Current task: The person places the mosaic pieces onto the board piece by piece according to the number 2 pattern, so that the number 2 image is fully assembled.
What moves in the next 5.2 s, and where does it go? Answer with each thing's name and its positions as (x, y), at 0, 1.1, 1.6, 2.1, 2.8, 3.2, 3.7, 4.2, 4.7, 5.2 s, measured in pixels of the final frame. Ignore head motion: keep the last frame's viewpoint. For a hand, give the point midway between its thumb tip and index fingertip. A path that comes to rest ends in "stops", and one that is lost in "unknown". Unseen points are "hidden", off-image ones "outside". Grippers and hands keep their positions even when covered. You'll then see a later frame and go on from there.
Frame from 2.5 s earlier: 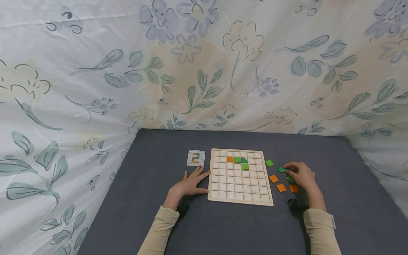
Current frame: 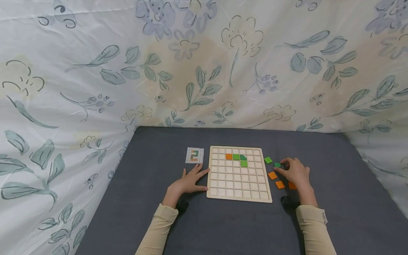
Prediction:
dark green quarter-circle tile: (277, 165) (269, 163) (263, 164) (257, 165) (249, 168) (245, 169) stops
right hand: (281, 167) (272, 164) (266, 165) (260, 167) (251, 170) (248, 171) (250, 171) (249, 172) (251, 171) (258, 168)

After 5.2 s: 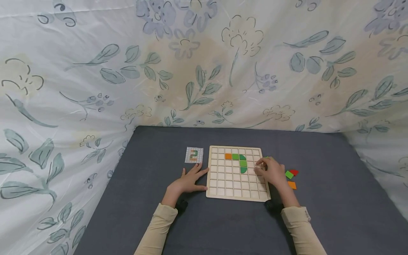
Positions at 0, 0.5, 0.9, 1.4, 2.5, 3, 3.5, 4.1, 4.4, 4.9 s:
light green square tile: (268, 160) (268, 160) (268, 160) (268, 160) (267, 160) (260, 157) (251, 160) (243, 164) (241, 165) (237, 168)
right hand: (258, 167) (267, 163) (272, 160) (271, 160) (273, 161) (265, 159) (255, 161) (248, 165) (245, 167) (241, 170)

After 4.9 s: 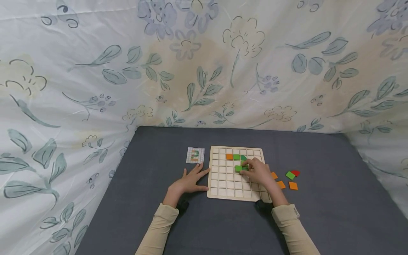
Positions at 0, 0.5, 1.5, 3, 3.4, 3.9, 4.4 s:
right hand: (242, 170) (241, 171) (247, 169) (275, 168) (282, 170) (291, 173) (298, 176)

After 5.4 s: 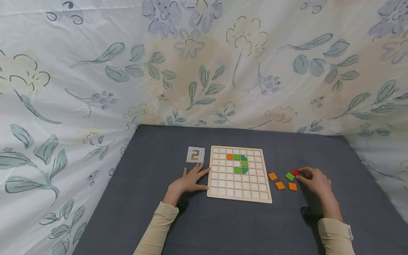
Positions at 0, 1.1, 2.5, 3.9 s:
red quarter-circle tile: (295, 173) (278, 165) (252, 164) (232, 168)
right hand: (301, 176) (283, 166) (255, 164) (236, 169)

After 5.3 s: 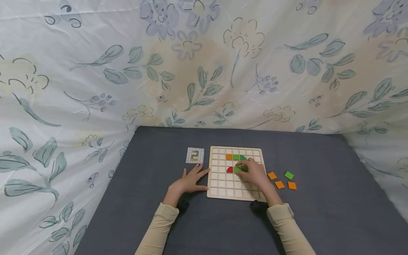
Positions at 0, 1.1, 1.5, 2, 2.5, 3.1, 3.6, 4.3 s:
right hand: (237, 170) (262, 169) (272, 169) (282, 171) (289, 174) (294, 177) (295, 177) (290, 172)

